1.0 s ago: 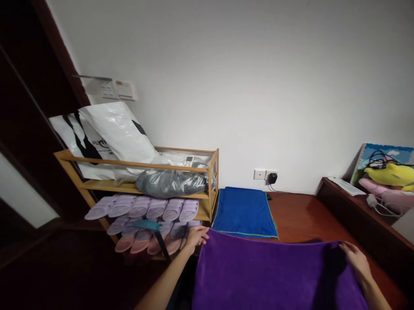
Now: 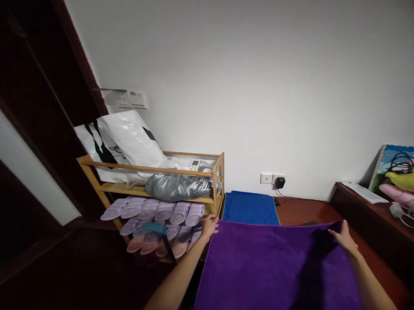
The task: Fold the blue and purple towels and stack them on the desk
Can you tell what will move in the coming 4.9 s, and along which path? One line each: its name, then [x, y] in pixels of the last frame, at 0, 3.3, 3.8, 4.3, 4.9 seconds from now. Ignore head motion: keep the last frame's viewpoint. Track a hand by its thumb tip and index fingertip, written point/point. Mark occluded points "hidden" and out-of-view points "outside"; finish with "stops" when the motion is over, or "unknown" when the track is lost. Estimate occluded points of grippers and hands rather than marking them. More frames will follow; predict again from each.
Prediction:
purple towel: [279, 267] [287, 266] [315, 308] outside [262, 256]
left hand: [221, 217]/[220, 216] [282, 229]/[279, 224] [260, 216]/[258, 214] [210, 226]/[212, 221] [211, 199]/[211, 192]

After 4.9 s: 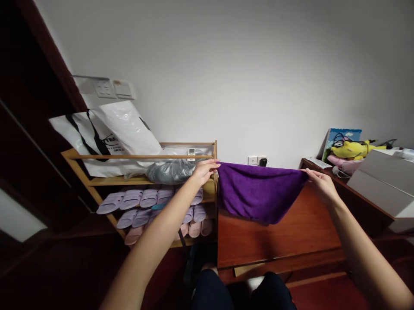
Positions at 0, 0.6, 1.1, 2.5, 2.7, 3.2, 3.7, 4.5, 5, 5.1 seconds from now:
purple towel: [259, 191] [259, 208] [262, 234] [246, 212] [246, 209] [249, 221] [255, 241] [259, 237] [262, 225] [262, 224]
blue towel with green trim: [241, 178] [241, 178] [241, 178] [241, 178] [241, 178] [243, 181] [246, 197] [247, 182] stops
left hand: [221, 164]/[220, 161] [210, 178]/[211, 179] [194, 214]/[192, 221] [231, 198]/[229, 191] [230, 204]/[228, 196] [232, 214]/[230, 204] [230, 233]/[231, 226] [228, 225]/[224, 223] [223, 198]/[217, 202] [224, 195]/[217, 199]
right hand: [304, 171]/[300, 169] [313, 187]/[311, 184] unknown

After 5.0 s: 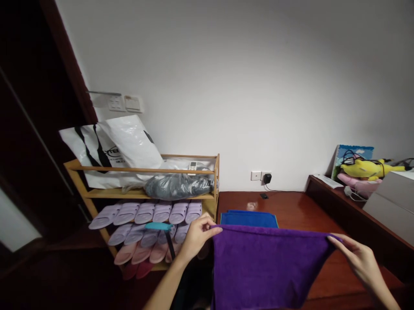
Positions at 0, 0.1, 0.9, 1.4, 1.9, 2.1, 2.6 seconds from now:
purple towel: [267, 267] [267, 265] [254, 247] [252, 242] [250, 245] [250, 250] [257, 275]
blue towel with green trim: [249, 220] [249, 220] [249, 220] [249, 220] [249, 220] [249, 220] [235, 205]
left hand: [222, 228]/[215, 232] [223, 224]/[216, 228] [228, 200]/[228, 202] [232, 204]/[230, 205] [242, 232]/[239, 221] [242, 235]/[239, 224] [242, 261]/[243, 244]
right hand: [331, 243]/[328, 237] [332, 240]/[328, 234] [283, 206]/[283, 207] [273, 215]/[273, 208] [260, 234]/[262, 225] [261, 237]/[263, 227] [278, 285]/[276, 273]

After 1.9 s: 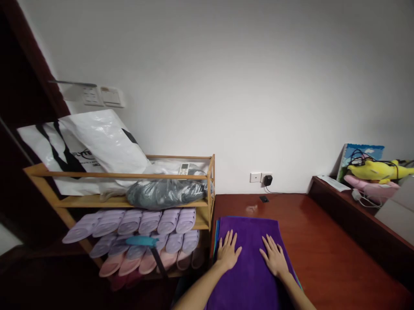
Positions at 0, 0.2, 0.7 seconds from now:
purple towel: [250, 262] [250, 268] [258, 304]
blue towel with green trim: [217, 239] [217, 239] [219, 256]
left hand: [241, 246]/[237, 232] [240, 250]/[237, 236] [241, 286]/[241, 262]
right hand: [262, 249]/[264, 236] [263, 252]/[265, 239] outside/[281, 300]

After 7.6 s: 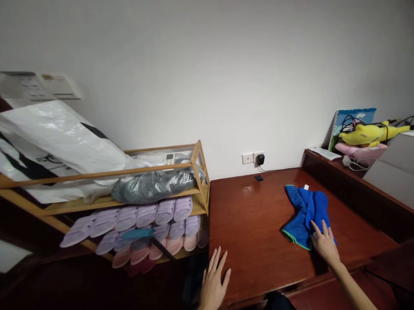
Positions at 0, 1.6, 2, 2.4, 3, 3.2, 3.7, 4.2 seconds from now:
plain blue towel: [319, 211] [319, 203] [289, 218] [267, 242] [260, 256] [264, 257] [266, 261] [242, 262]
left hand: [226, 269]/[227, 250] [224, 267]/[226, 251] [226, 270]/[227, 252] [239, 253]/[243, 250] [232, 267]/[230, 258] [240, 283]/[242, 258] [257, 259]/[257, 248] [221, 258]/[216, 242]
right hand: [311, 235]/[309, 228] [305, 215]/[301, 209] [271, 240]/[269, 233] [249, 262]/[248, 247] [268, 269]/[260, 256] [273, 272]/[265, 249] [263, 245]/[254, 234] [242, 278]/[240, 269]

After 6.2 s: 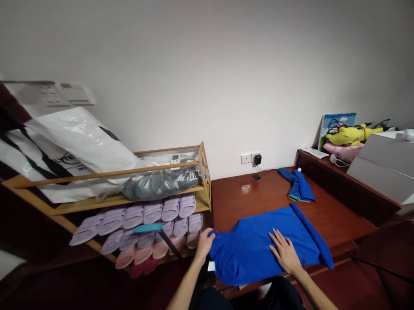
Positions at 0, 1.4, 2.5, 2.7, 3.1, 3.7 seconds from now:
plain blue towel: [267, 245] [269, 219] [272, 245] [275, 245] [271, 243] [273, 241]
left hand: [213, 235]/[217, 233] [247, 234]/[245, 220] [231, 258]/[228, 245] [230, 253]/[223, 240] [211, 272]/[212, 249] [242, 241]/[234, 228]
right hand: [271, 248]/[269, 234] [289, 197]/[297, 195] [302, 227]/[301, 219] [299, 218]/[303, 212] [302, 216]/[310, 211] [283, 219]/[286, 210]

